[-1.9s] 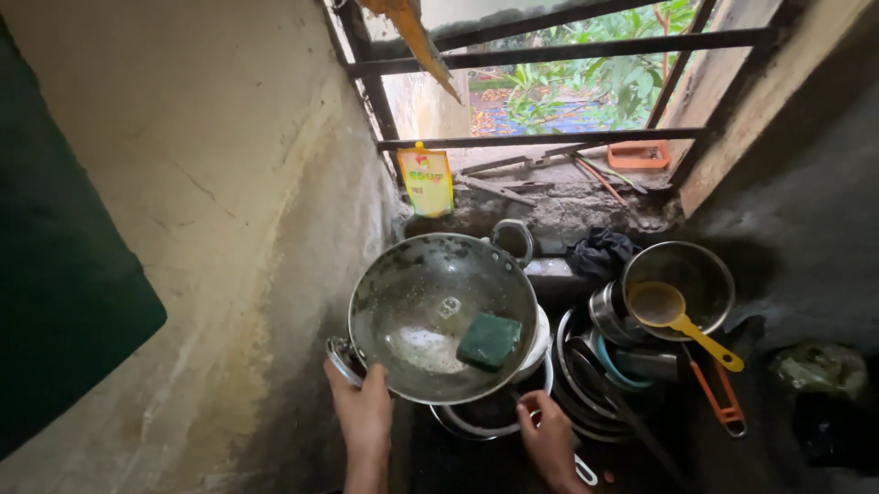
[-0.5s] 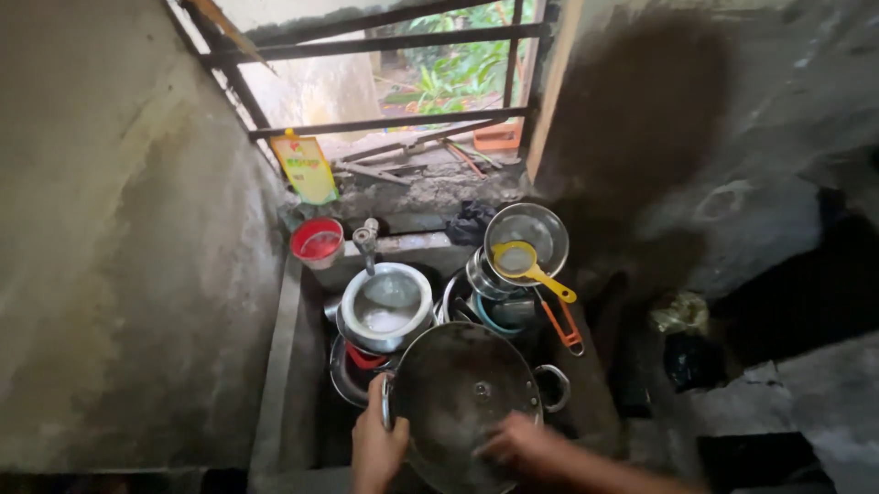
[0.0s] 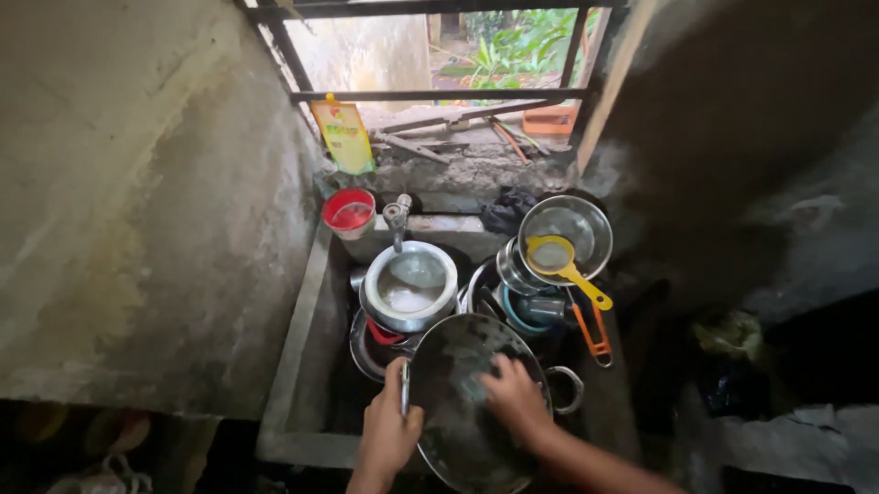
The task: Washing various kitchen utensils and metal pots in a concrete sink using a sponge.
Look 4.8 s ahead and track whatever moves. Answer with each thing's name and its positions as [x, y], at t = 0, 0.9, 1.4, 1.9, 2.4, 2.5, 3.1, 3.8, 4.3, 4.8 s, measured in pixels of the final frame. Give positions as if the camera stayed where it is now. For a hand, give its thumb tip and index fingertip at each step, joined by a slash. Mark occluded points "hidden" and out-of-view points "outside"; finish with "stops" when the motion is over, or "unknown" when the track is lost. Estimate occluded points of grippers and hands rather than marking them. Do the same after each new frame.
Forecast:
green scrub sponge: [483, 384] hidden hidden hidden [438, 363] [443, 351] hidden hidden [506, 458] [478, 455]
left hand: [413, 409]/[401, 358] [420, 392]/[409, 346] [418, 387]/[407, 340] [420, 374]/[408, 354] [422, 396]/[415, 352] stops
right hand: [483, 396]/[473, 385] [492, 438]/[476, 410] [534, 426]/[509, 417] [432, 394]/[429, 371] [436, 361]/[439, 342] [444, 347]/[449, 330] [497, 414]/[493, 380] [461, 361]/[459, 350] [527, 462]/[494, 443] [501, 467]/[480, 443]

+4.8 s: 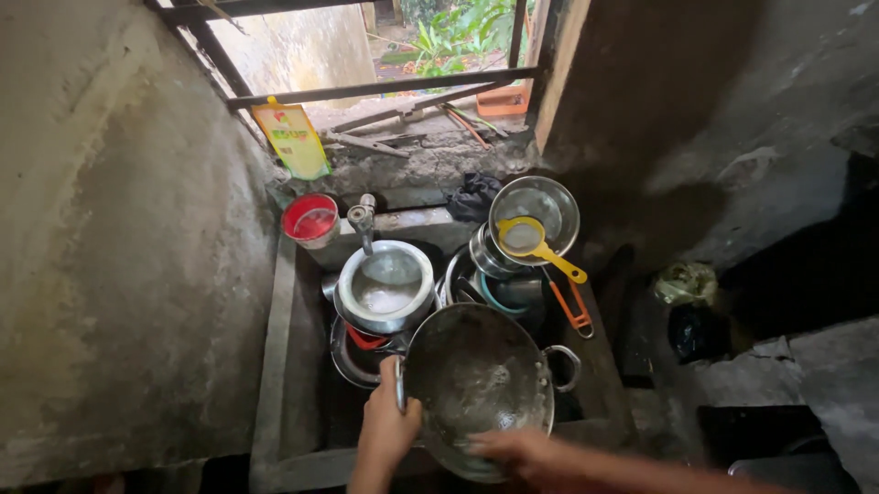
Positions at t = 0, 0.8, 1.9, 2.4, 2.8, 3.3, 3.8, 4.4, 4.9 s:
green scrub sponge: [475, 449] [439, 312] hidden [494, 311] [511, 381] [523, 424] [431, 418] hidden hidden
left hand: [411, 399]/[395, 354] [412, 398]/[394, 355] [419, 396]/[406, 349] [415, 399]/[401, 355] [418, 394]/[403, 351] [416, 393]/[403, 350] [408, 371]/[398, 354] [407, 404]/[398, 360] [418, 401]/[403, 352]
right hand: [499, 456]/[475, 436] [438, 320]/[428, 302] [436, 332]/[423, 321] [502, 326]/[482, 301] [526, 395]/[500, 373] [533, 431]/[510, 420] [418, 408]/[415, 387] [471, 375]/[461, 353] [491, 395]/[484, 369]

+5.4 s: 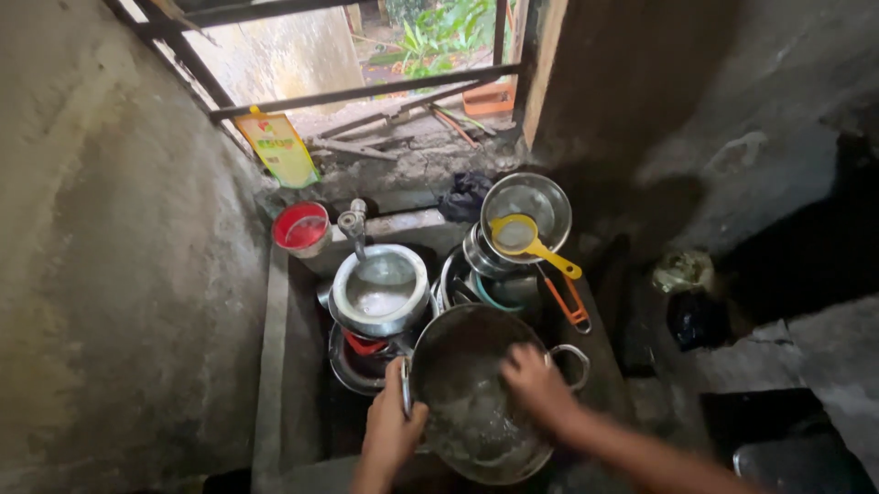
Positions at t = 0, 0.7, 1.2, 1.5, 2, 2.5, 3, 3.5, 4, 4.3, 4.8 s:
two-handled metal wok: [482, 394] [476, 392] [481, 385] [483, 367] [465, 371] [464, 362] [439, 369] [438, 368] [457, 360] [464, 361] [449, 361]
green scrub sponge: hidden [470, 460] [489, 330] [475, 273] [468, 292] [461, 309] [455, 325] [446, 329] [435, 334] [428, 338] [410, 350]
left hand: [419, 406]/[401, 354] [409, 403]/[389, 365] [406, 382]/[399, 383] [425, 360]/[416, 392] [394, 356]/[420, 373] [404, 359]/[420, 356] [371, 360]/[382, 343] [374, 363]/[384, 347] [393, 361]/[395, 339] [409, 364]/[411, 343] [384, 359]/[391, 340]
right hand: [504, 390]/[497, 370] [479, 462]/[466, 446] [495, 364]/[481, 350] [468, 295]/[459, 280] [433, 336]/[425, 317] [452, 298]/[442, 289] [459, 321]/[450, 306] [465, 335]/[461, 314] [463, 292]/[457, 281] [424, 327]/[413, 303] [412, 362]/[408, 333]

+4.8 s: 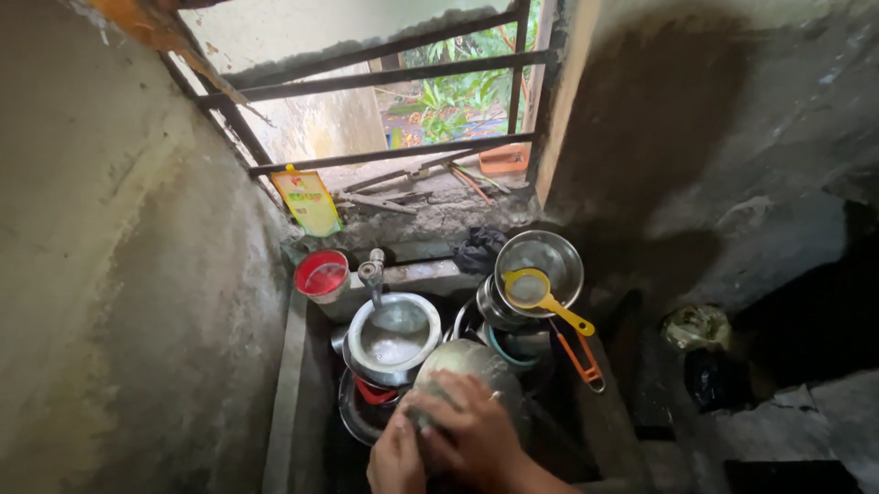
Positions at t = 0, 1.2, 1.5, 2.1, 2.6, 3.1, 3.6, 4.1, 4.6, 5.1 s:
two-handled metal wok: [467, 416] [449, 417] [466, 410] [481, 404] [493, 407] [506, 399] [489, 417] [466, 427] [431, 444] [434, 442]
green scrub sponge: [430, 405] hidden hidden [489, 325] [535, 350] [443, 372] hidden hidden hidden hidden
left hand: [403, 412]/[410, 392] [391, 417]/[393, 400] [413, 407]/[410, 391] [424, 413]/[417, 396] [438, 434]/[432, 421] [426, 390]/[421, 380] [409, 426]/[394, 402] [382, 437]/[369, 419] [344, 470]/[345, 466] [351, 470]/[349, 450]
right hand: [431, 417]/[428, 387] [497, 390]/[492, 365] [431, 392]/[420, 369] [501, 331]/[490, 325] [536, 341]/[518, 351] [435, 386]/[434, 354] [473, 367]/[463, 349] [434, 419]/[431, 381] [424, 435]/[422, 405] [435, 404]/[437, 377]

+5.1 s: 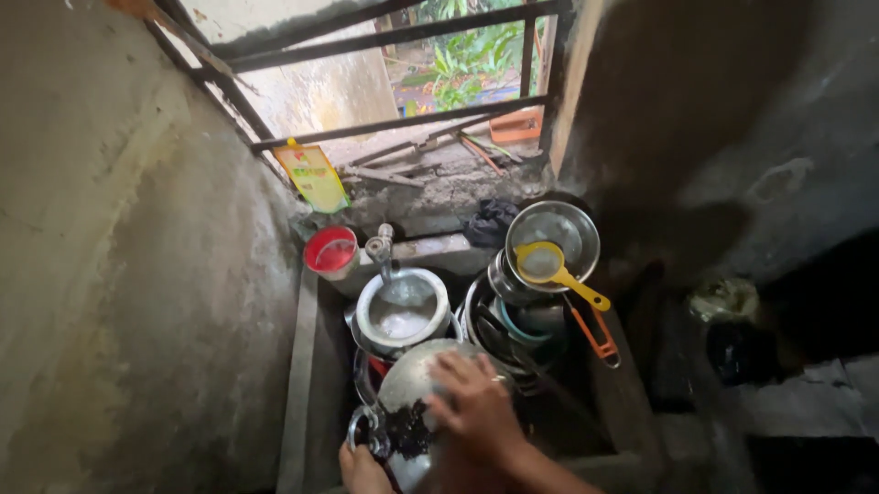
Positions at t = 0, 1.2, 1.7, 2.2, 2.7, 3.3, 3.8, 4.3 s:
two-handled metal wok: [444, 419] [454, 411] [487, 402] [485, 407] [490, 414] [475, 439] [480, 439] [487, 444]
green scrub sponge: hidden hidden [499, 337] [480, 352] [560, 390] [570, 374] [511, 436] outside
left hand: [362, 444]/[359, 426] [369, 432]/[367, 414] [396, 406]/[391, 381] [391, 417]/[386, 392] [388, 419]/[380, 396] [377, 424]/[376, 390] [405, 446]/[388, 401] [413, 446]/[400, 398]
right hand: [441, 384]/[443, 357] [485, 368]/[483, 351] [490, 340]/[484, 328] [471, 358]/[467, 333] [559, 372]/[538, 381] [573, 344]/[556, 364] [523, 388]/[530, 394] outside/[459, 493]

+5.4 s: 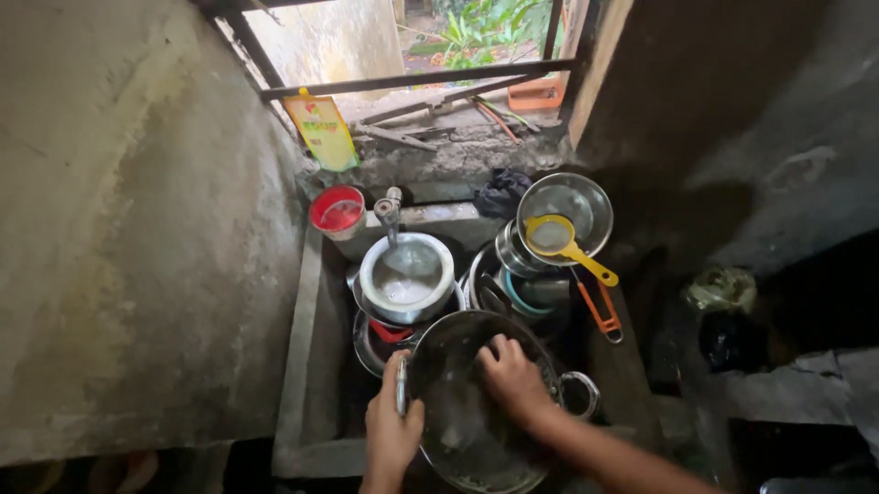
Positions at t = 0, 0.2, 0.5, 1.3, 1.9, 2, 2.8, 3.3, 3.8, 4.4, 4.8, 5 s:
two-handled metal wok: [483, 402] [486, 400] [485, 392] [487, 393] [487, 389] [490, 392] [501, 397] [500, 389] stops
green scrub sponge: hidden hidden hidden [434, 347] hidden hidden hidden hidden hidden hidden [464, 443] hidden
left hand: [413, 399]/[398, 347] [414, 398]/[403, 345] [416, 378]/[402, 340] [404, 375]/[400, 354] [416, 381]/[403, 344] [418, 384]/[407, 344] [429, 379]/[424, 332] [429, 372]/[424, 325] [430, 377]/[423, 329] [430, 379]/[426, 331] [427, 382]/[421, 340] [424, 387]/[417, 343]
right hand: [484, 387]/[478, 368] [480, 402]/[469, 382] [443, 417]/[440, 395] [420, 372]/[429, 360] [479, 426]/[465, 404] [508, 401]/[492, 382] [498, 348]/[489, 334] [529, 456]/[501, 444] [538, 465]/[502, 448] [526, 475]/[499, 462] [491, 462]/[472, 423] [502, 401]/[486, 374]

